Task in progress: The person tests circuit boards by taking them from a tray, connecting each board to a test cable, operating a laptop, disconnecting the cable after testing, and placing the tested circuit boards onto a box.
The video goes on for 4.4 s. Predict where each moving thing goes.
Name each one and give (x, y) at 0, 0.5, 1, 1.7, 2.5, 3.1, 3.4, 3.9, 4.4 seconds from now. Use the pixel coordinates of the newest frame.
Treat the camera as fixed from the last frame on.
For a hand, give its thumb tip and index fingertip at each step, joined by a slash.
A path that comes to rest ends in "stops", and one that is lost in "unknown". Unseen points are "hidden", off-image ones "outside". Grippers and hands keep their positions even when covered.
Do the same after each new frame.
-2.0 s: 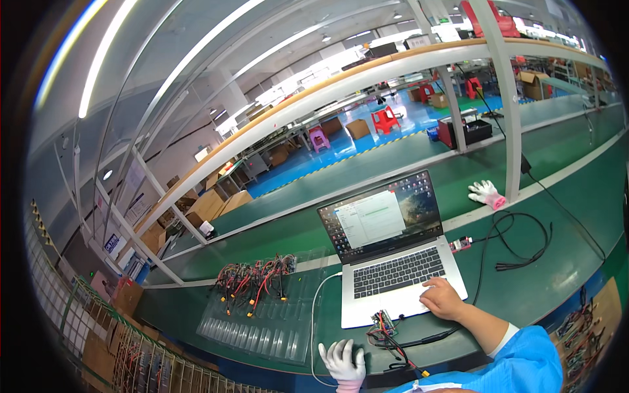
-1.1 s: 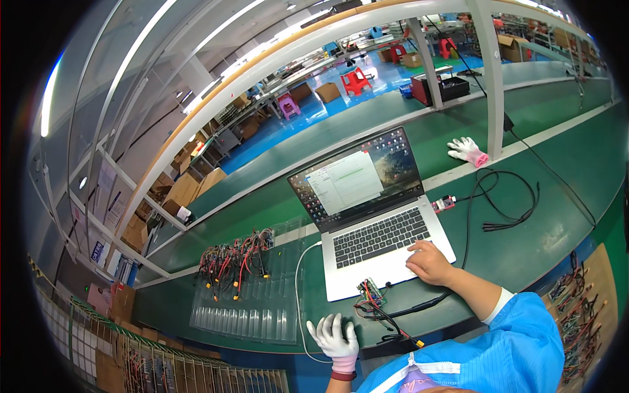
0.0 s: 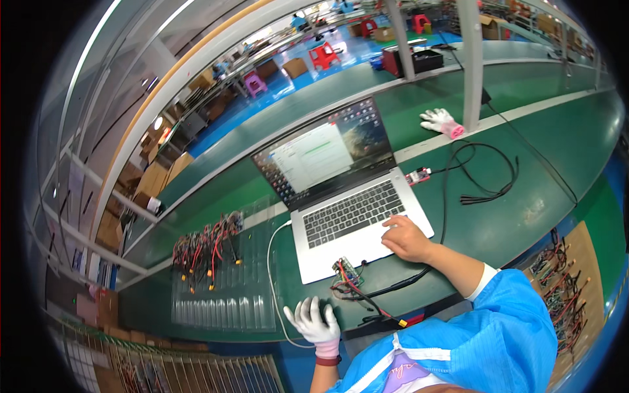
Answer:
right hand: (383, 244)/(385, 242) (383, 243)/(386, 243) (389, 240)/(390, 239) (388, 239)/(388, 239) (407, 202)/(397, 195) (388, 249)/(374, 237) (386, 247)/(375, 237) (394, 236)/(383, 230) (400, 235)/(388, 232)

